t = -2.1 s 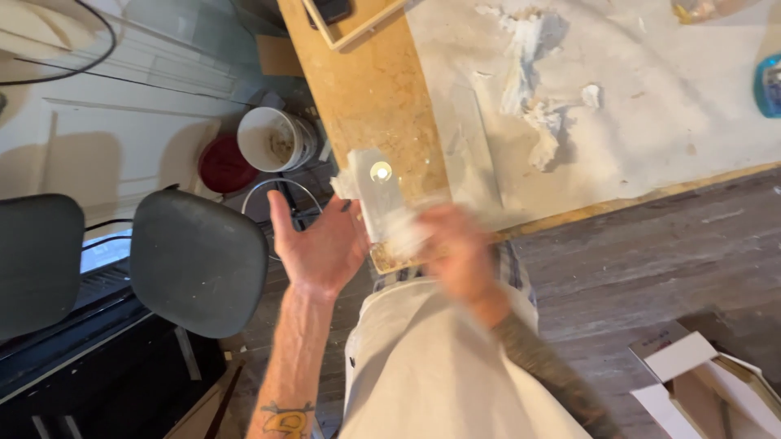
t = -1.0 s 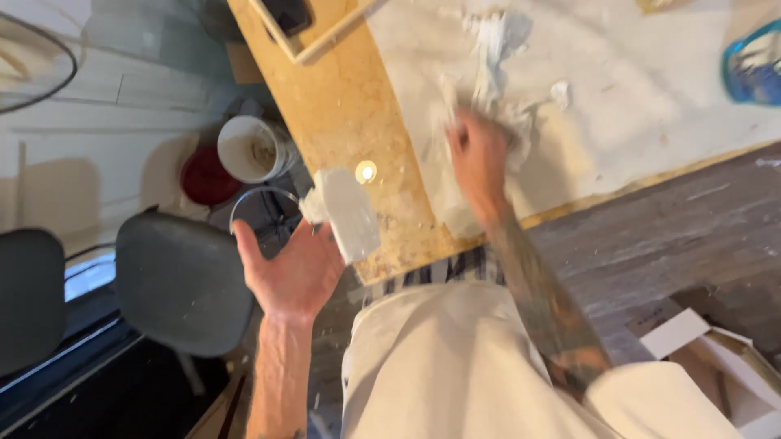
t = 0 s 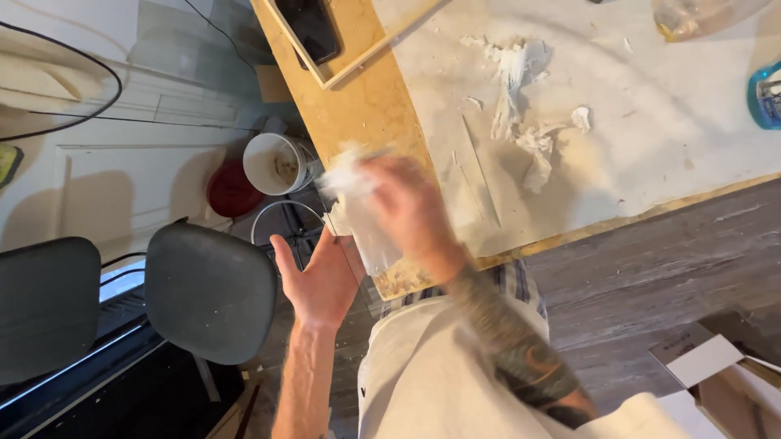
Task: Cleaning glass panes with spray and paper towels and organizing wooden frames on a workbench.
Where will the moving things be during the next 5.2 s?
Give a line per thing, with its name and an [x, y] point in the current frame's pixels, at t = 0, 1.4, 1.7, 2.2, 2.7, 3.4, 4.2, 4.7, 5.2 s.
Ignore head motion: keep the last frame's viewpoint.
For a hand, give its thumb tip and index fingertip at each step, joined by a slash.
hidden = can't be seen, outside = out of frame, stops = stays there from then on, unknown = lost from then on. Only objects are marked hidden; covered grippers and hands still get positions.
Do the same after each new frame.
folded white paper towel: [366, 232] [356, 235] [346, 225] [353, 228] [354, 229] [352, 228] [350, 229] [349, 223] [347, 220]
large crumpled paper towel: [347, 174] [288, 143] [329, 139] [332, 160] [456, 137] [453, 165] [466, 145] [477, 173] [413, 208]
left hand: [272, 243]/[344, 205] [269, 241]/[343, 198] [256, 255]/[330, 205] [256, 250]/[330, 202] [250, 251]/[328, 203] [243, 248]/[327, 198] [248, 247]/[329, 199] stops
right hand: [381, 177]/[372, 158] [343, 162]/[333, 146] [366, 160]/[362, 147] [385, 176]/[380, 162] [447, 167]/[443, 159] [444, 197]/[444, 188] [472, 178]/[475, 173] [485, 207]/[485, 202] [423, 236]/[426, 219]

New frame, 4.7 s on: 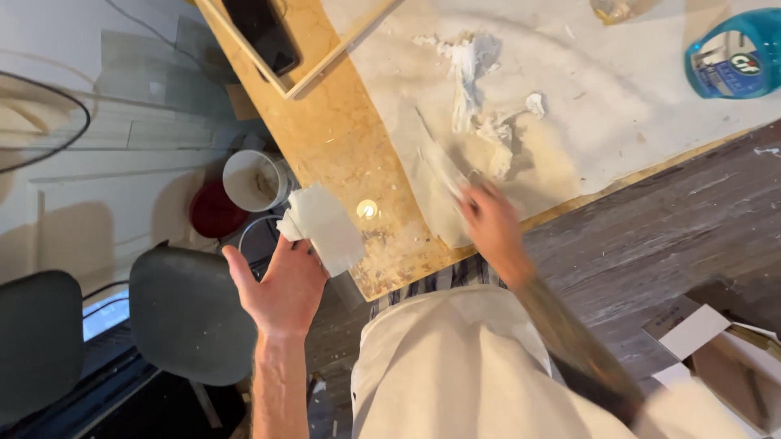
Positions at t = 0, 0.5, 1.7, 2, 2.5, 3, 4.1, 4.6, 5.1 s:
clear glass pane: [384, 204] [376, 200] [371, 209] [366, 196] [370, 203] [387, 203] [387, 223] [393, 217] [395, 226]
folded white paper towel: [322, 227] [319, 224] [319, 226] [319, 227] [308, 237] [320, 232] [316, 239] [328, 239] [333, 249]
large crumpled paper towel: [447, 168] [387, 207] [198, 231] [416, 112] [378, 194] [499, 146] [571, 78] stops
blue spray bottle: [735, 57] [735, 57] [735, 57] [735, 57] [735, 57] [735, 57] outside [588, 173] [540, 229]
left hand: [223, 258]/[300, 206] [221, 253]/[299, 202] [225, 253]/[278, 207] [224, 258]/[305, 208] [271, 243]/[296, 225] [317, 232]/[312, 227] [300, 239]/[305, 222] [318, 239]/[311, 216] [306, 244]/[318, 246]
right hand: [458, 201]/[458, 196] [398, 234]/[400, 217] [263, 210]/[245, 191] [405, 139]/[407, 122] [385, 206]/[383, 178] [515, 146]/[505, 132] outside [575, 222]/[554, 199] [534, 271]/[543, 254]

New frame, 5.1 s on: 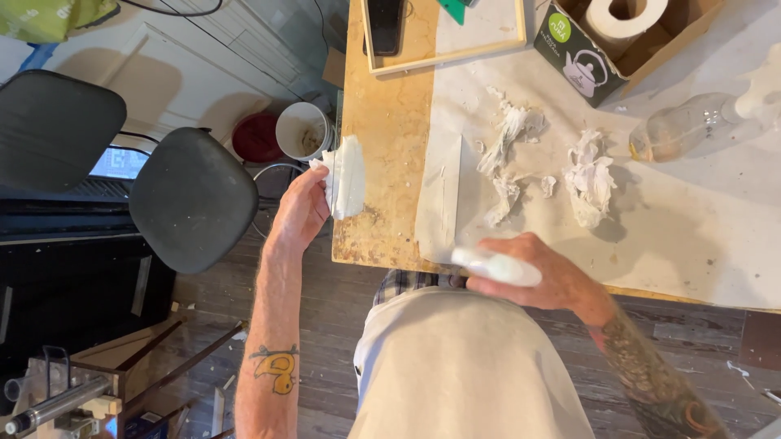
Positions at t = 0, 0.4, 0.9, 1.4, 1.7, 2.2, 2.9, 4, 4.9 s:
clear glass pane: [397, 189] [398, 185] [397, 187] [401, 182] [392, 181] [383, 170] [376, 163] [378, 163] [380, 168]
folded white paper towel: [344, 177] [343, 177] [341, 169] [346, 173] [340, 177] [335, 175] [327, 167] stops
small crumpled paper towel: [508, 132] [508, 132] [508, 132] [508, 132] [508, 132] [504, 129] [463, 147] [441, 133] [366, 135]
blue spray bottle: [500, 268] [582, 285] [725, 307] [739, 237] [667, 210] stops
left hand: [329, 161]/[336, 167] [327, 164]/[334, 169] [311, 152]/[332, 159] [306, 148]/[352, 156] [298, 147]/[343, 156] [295, 154]/[336, 167] [286, 144]/[329, 157] [259, 140]/[324, 146] [254, 135]/[321, 144]
right hand: [474, 274]/[487, 267] [537, 275]/[542, 276] [762, 282]/[739, 297] [733, 247]/outside [515, 193]/[545, 142] [490, 155]/[505, 119] [457, 152]/[465, 131] [428, 138]/[438, 119] [365, 146]/[369, 129]

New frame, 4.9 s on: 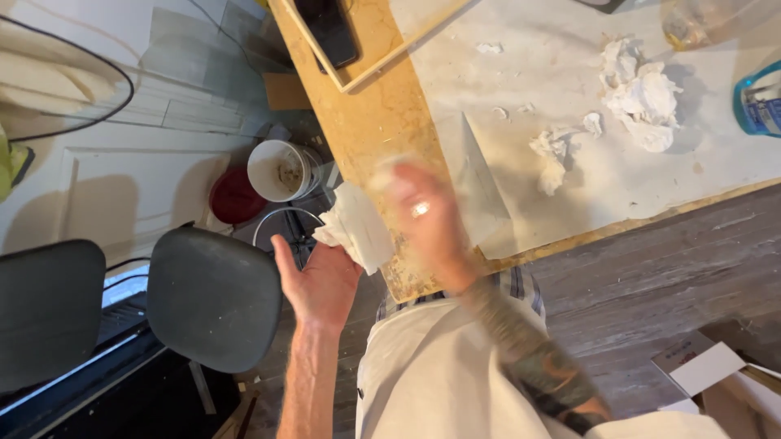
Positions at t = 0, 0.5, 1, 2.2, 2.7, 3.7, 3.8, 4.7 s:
small crumpled paper towel: [390, 174] [490, 157] [506, 175] [525, 202] [423, 271] [326, 259] [369, 206] [476, 112]
left hand: [269, 239]/[341, 206] [273, 242]/[337, 215] [268, 248]/[327, 225] [265, 237]/[333, 221] [267, 226]/[342, 207] [261, 240]/[338, 216] [257, 241]/[335, 220] [269, 243]/[358, 213]
right hand: [395, 187]/[391, 167] [474, 177]/[476, 160] [491, 183]/[495, 166] [505, 211]/[509, 194] [454, 295]/[444, 298] [358, 262]/[353, 240] [385, 230]/[377, 221] [459, 131]/[461, 115]

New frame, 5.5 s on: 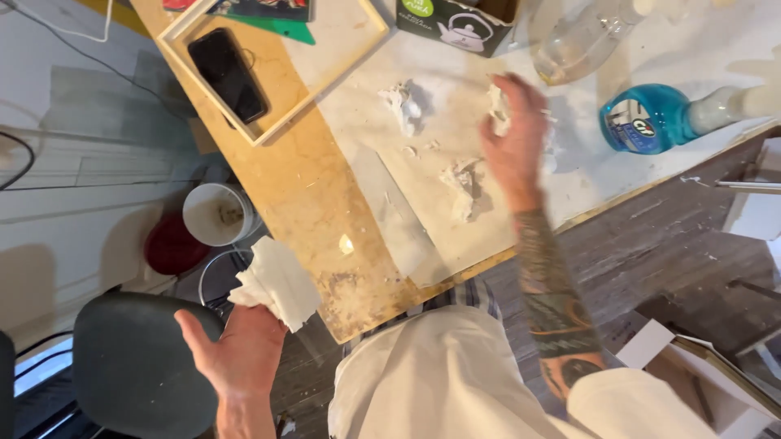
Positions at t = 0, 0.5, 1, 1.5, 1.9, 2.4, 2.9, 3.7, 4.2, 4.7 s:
clear glass pane: [348, 250] [337, 249] [342, 245] [333, 244] [329, 246] [335, 239] [328, 243] [334, 241] [342, 238] [334, 246]
folded white paper towel: [277, 282] [279, 286] [281, 282] [276, 279] [278, 289] [281, 299] [278, 288] [271, 267] [272, 270] [269, 276]
large crumpled paper towel: [512, 116] [500, 168] [367, 162] [375, 156] [184, 273] [193, 228] [181, 247] [351, 173] [277, 203] [303, 212]
left hand: [180, 313]/[258, 263] [183, 313]/[269, 264] [184, 322]/[269, 274] [189, 312]/[263, 265] [240, 295]/[261, 275] [261, 292]/[266, 275] [257, 285]/[260, 265] [255, 283]/[256, 258] [256, 291]/[256, 269] [255, 290]/[255, 266]
right hand: [482, 121]/[491, 81] [517, 182]/[497, 166] [362, 168]/[369, 158] [371, 164]/[374, 154] [223, 261]/[212, 251] [229, 221]/[219, 210] [223, 235]/[213, 224] [344, 176]/[344, 167] [299, 210]/[292, 205] [322, 228]/[313, 222]

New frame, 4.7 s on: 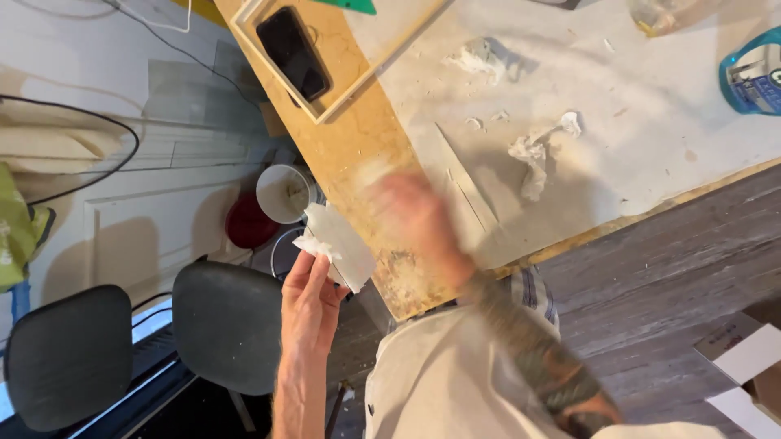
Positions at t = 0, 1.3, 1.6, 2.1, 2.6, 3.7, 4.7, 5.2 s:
large crumpled paper towel: [371, 180] [469, 209] [467, 214] [359, 280] [478, 196] [422, 278] [440, 124] [444, 133]
left hand: [324, 256]/[324, 233] [327, 248]/[328, 227] [327, 247]/[329, 228] [326, 243]/[331, 225] [326, 243]/[332, 227] [326, 242]/[331, 227] [327, 248]/[341, 234] [322, 249]/[334, 249]
right hand: [389, 198]/[380, 191] [454, 220]/[447, 206] [448, 225]/[442, 213] [417, 273]/[402, 248] [466, 225]/[457, 214] [427, 284]/[425, 285] [457, 146]/[460, 157] [462, 157]/[452, 144]

